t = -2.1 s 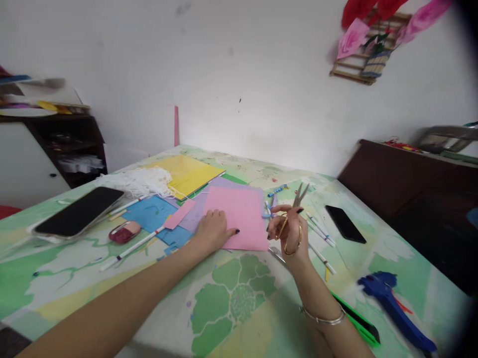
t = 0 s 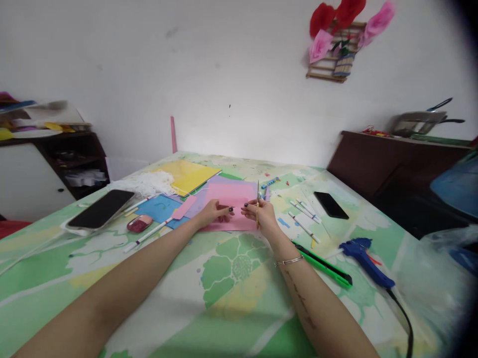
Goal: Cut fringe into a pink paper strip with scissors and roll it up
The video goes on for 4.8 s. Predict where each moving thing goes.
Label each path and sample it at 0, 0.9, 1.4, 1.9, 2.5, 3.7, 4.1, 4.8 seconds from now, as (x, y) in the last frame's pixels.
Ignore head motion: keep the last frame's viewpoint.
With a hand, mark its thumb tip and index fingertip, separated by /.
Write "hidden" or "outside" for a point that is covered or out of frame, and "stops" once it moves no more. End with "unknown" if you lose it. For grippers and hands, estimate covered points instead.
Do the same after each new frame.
gold-handled scissors: (258, 204) (250, 205) (253, 206) (256, 205) (259, 205) (253, 222) stops
pink paper strip: (236, 207) (232, 206) (235, 206) (235, 204) (241, 204) (237, 195) (229, 197) (230, 201)
left hand: (234, 209)/(235, 211) (234, 200)/(240, 209) (236, 199)/(239, 214) (239, 197)/(239, 213) (245, 200)/(250, 207) (241, 189)/(246, 193) (238, 190)/(245, 192) (241, 194)/(248, 196)
right hand: (248, 199)/(246, 200) (236, 207)/(240, 205) (243, 201)/(242, 199) unknown

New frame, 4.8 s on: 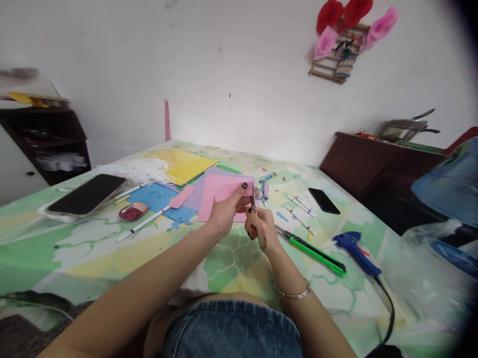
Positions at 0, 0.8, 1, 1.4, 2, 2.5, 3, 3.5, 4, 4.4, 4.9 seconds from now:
left hand: (248, 184)/(253, 187) (246, 183)/(252, 185) (246, 183)/(252, 185) (247, 183)/(252, 184) (247, 183)/(253, 185) (247, 183)/(252, 184) (247, 183)/(252, 184) (247, 182)/(253, 184) (247, 182)/(253, 185) (245, 181)/(252, 183) (238, 177)/(245, 180)
right hand: (246, 205)/(251, 229) (245, 206)/(247, 224) (244, 206)/(242, 221) (243, 207)/(240, 220) (243, 207)/(238, 219) (243, 207)/(238, 220) (243, 207)/(238, 220) (244, 206)/(241, 220) (244, 207)/(239, 219) stops

